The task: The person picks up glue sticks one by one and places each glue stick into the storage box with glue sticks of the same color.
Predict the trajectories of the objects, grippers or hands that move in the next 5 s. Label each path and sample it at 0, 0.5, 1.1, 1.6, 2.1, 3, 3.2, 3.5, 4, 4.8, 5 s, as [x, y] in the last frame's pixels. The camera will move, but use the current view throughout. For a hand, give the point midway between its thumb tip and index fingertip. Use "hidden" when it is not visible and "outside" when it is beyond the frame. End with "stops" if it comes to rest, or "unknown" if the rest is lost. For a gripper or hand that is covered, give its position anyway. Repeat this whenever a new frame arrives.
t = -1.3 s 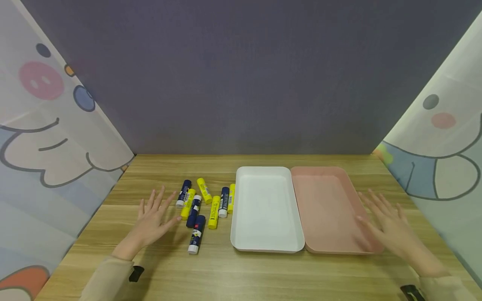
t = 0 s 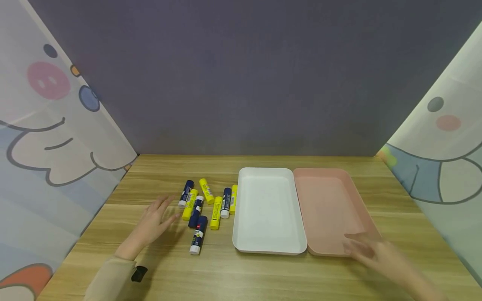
left hand: [171, 209] [172, 207] [176, 200] [176, 195] [178, 195] [179, 197] [179, 198] [180, 198] [179, 199] [179, 191] [182, 188]
right hand: [350, 248] [351, 258] [354, 264] stops

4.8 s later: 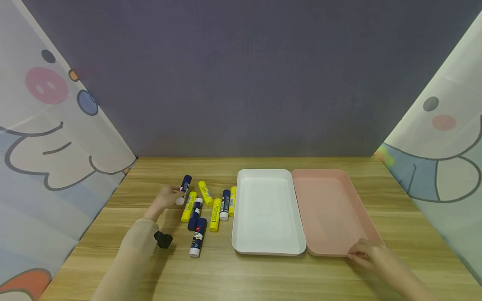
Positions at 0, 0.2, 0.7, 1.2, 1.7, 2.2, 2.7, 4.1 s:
dark blue glue stick: [184, 189] [188, 186] [202, 180] [225, 176] [247, 178] [261, 184] [269, 191] [289, 207]
left hand: [178, 194] [181, 190] [198, 183] [221, 179] [243, 185] [256, 194] [268, 195] [272, 205]

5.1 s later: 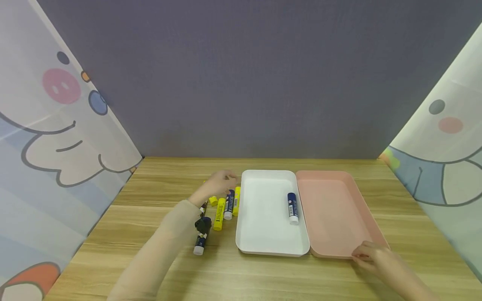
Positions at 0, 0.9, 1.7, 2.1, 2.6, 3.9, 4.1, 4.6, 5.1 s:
yellow glue stick: [194, 206] [194, 206] [194, 206] [194, 206] [195, 206] [193, 204] [193, 201] [201, 194] [218, 185]
left hand: [236, 182] [197, 188] [190, 199] [189, 203] [191, 205] [189, 204] [189, 201] [199, 191] [218, 183]

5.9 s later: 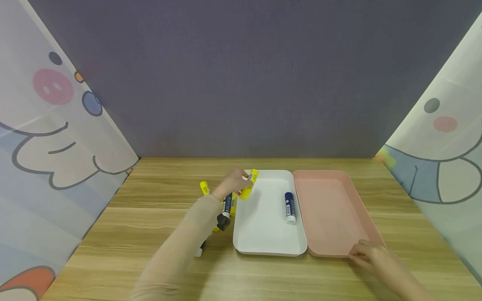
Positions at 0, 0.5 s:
yellow glue stick: [249, 185] [272, 190]
left hand: [249, 183] [271, 188]

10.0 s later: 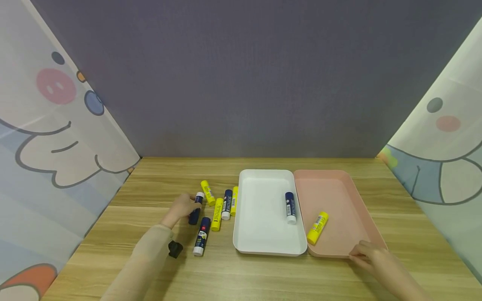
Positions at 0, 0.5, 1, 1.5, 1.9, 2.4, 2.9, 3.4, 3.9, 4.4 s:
dark blue glue stick: [196, 208] [199, 201] [212, 193] [230, 187] [245, 188] [260, 190] [268, 195] [274, 200] [276, 204] [274, 204]
left hand: [194, 205] [198, 196] [212, 188] [230, 184] [246, 183] [261, 187] [271, 195] [276, 197] [278, 200] [277, 201]

